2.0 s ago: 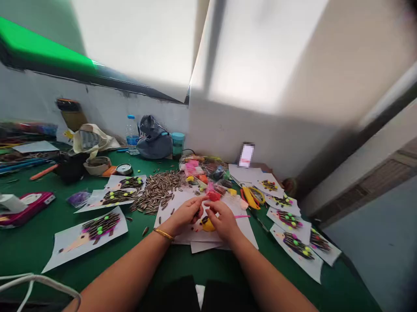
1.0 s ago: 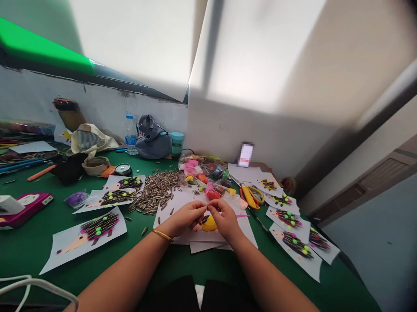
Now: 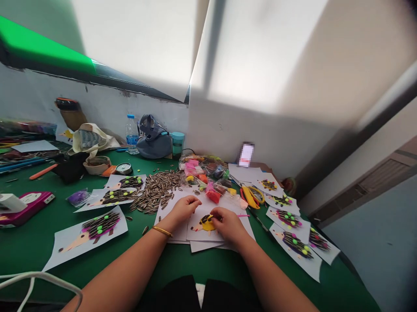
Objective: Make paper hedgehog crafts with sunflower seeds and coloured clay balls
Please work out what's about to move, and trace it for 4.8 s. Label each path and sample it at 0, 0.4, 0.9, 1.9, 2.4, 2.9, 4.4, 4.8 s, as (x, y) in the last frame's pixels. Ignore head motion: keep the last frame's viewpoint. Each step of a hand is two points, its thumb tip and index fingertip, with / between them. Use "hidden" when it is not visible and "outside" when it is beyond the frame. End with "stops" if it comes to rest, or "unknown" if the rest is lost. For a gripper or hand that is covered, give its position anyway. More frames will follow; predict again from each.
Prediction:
striped sunflower seed: hidden hidden hidden hidden (212, 213) (205, 223) hidden (205, 223)
left hand: (202, 202)/(201, 206) (203, 203)/(201, 207) (203, 203)/(201, 206) (209, 203)/(211, 205) (201, 199)/(199, 203) (200, 199)/(198, 203) (209, 203)/(209, 212) (201, 200)/(202, 204)
right hand: (214, 219)/(208, 216) (212, 218)/(208, 219) (211, 218)/(208, 219) (207, 209)/(205, 209) (215, 215)/(209, 208) (210, 224)/(205, 225) (205, 218)/(204, 219) (220, 211)/(216, 209)

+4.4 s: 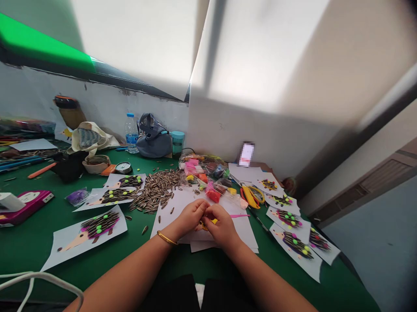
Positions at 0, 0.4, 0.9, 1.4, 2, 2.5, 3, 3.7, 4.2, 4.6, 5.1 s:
striped sunflower seed: hidden (218, 209) (212, 219) (209, 221) hidden hidden hidden hidden hidden hidden hidden
striped sunflower seed: hidden hidden hidden hidden hidden hidden (209, 207) (206, 228) stops
left hand: (210, 203)/(209, 212) (201, 199)/(202, 203) (200, 199)/(201, 202) (200, 199)/(201, 203) (199, 194)/(201, 201) (204, 199)/(210, 209) (209, 207)/(207, 212) (203, 201)/(201, 205) stops
right hand: (205, 217)/(204, 219) (220, 211)/(216, 209) (215, 222)/(211, 222) (213, 222)/(210, 224) (214, 219)/(210, 219) (202, 212)/(199, 214) (211, 210)/(210, 210) (211, 229)/(207, 229) stops

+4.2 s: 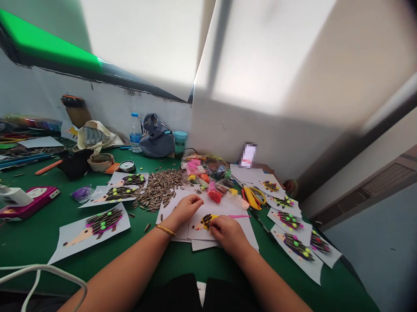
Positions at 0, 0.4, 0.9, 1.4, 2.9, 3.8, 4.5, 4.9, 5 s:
left hand: (204, 201)/(202, 205) (205, 201)/(203, 205) (205, 201)/(203, 205) (204, 196)/(212, 206) (203, 199)/(200, 204) (204, 200)/(201, 206) (203, 194)/(207, 205) (211, 204)/(210, 212) (213, 205)/(208, 213)
right hand: (213, 227)/(210, 228) (211, 226)/(210, 230) (211, 226)/(209, 228) (203, 216)/(199, 211) (219, 227)/(213, 225) (217, 226)/(213, 228) (215, 217)/(211, 216) (209, 210)/(208, 213) (212, 208)/(211, 211)

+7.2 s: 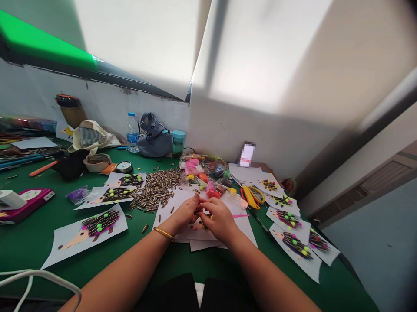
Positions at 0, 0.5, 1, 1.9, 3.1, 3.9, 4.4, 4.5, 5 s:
striped sunflower seed: hidden hidden (215, 209) (212, 217) hidden hidden hidden hidden hidden
striped sunflower seed: hidden hidden hidden hidden (203, 203) (215, 213) (213, 215) (213, 215) hidden
left hand: (200, 193)/(208, 205) (208, 202)/(203, 211) (202, 197)/(203, 203) (202, 198)/(202, 203) (202, 194)/(205, 204) (199, 193)/(202, 202) (200, 193)/(202, 202) (200, 193)/(202, 202) (195, 189)/(205, 200)
right hand: (201, 212)/(197, 209) (207, 207)/(206, 207) (220, 210)/(213, 208) (215, 217)/(210, 218) (209, 206)/(205, 207) (219, 215)/(214, 213) (218, 215)/(213, 215) (217, 215)/(213, 215) (212, 208)/(206, 207)

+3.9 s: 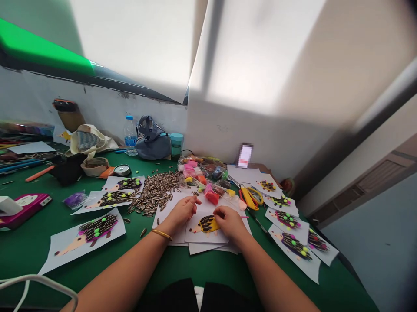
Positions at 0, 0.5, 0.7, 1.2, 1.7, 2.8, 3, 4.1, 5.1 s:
right hand: (218, 217)/(213, 215) (217, 217)/(212, 217) (216, 217)/(212, 217) (210, 211)/(205, 210) (197, 210)/(193, 213) (218, 222)/(213, 223) (216, 222)/(212, 223) (207, 215)/(203, 214) (202, 200)/(198, 199)

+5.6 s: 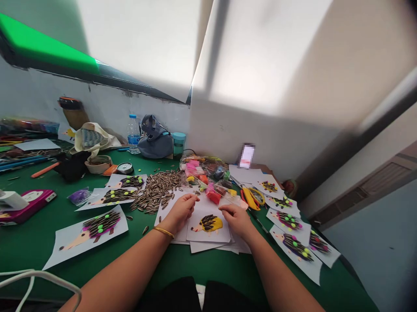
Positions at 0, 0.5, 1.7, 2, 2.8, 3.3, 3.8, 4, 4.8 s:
striped sunflower seed: (220, 209) (217, 217) hidden hidden hidden hidden hidden hidden hidden
left hand: (200, 197)/(198, 201) (198, 197)/(197, 200) (191, 189)/(202, 199) (194, 191)/(198, 208) (193, 190)/(197, 197) (193, 190)/(198, 198) (193, 190)/(198, 198) (192, 189)/(198, 197) (201, 195)/(202, 212)
right hand: (224, 211)/(218, 209) (222, 218)/(217, 218) (215, 210)/(210, 210) (197, 207)/(196, 206) (223, 220)/(219, 220) (219, 223)/(215, 225) (216, 223)/(213, 225) (217, 223)/(213, 222) (204, 206)/(200, 208)

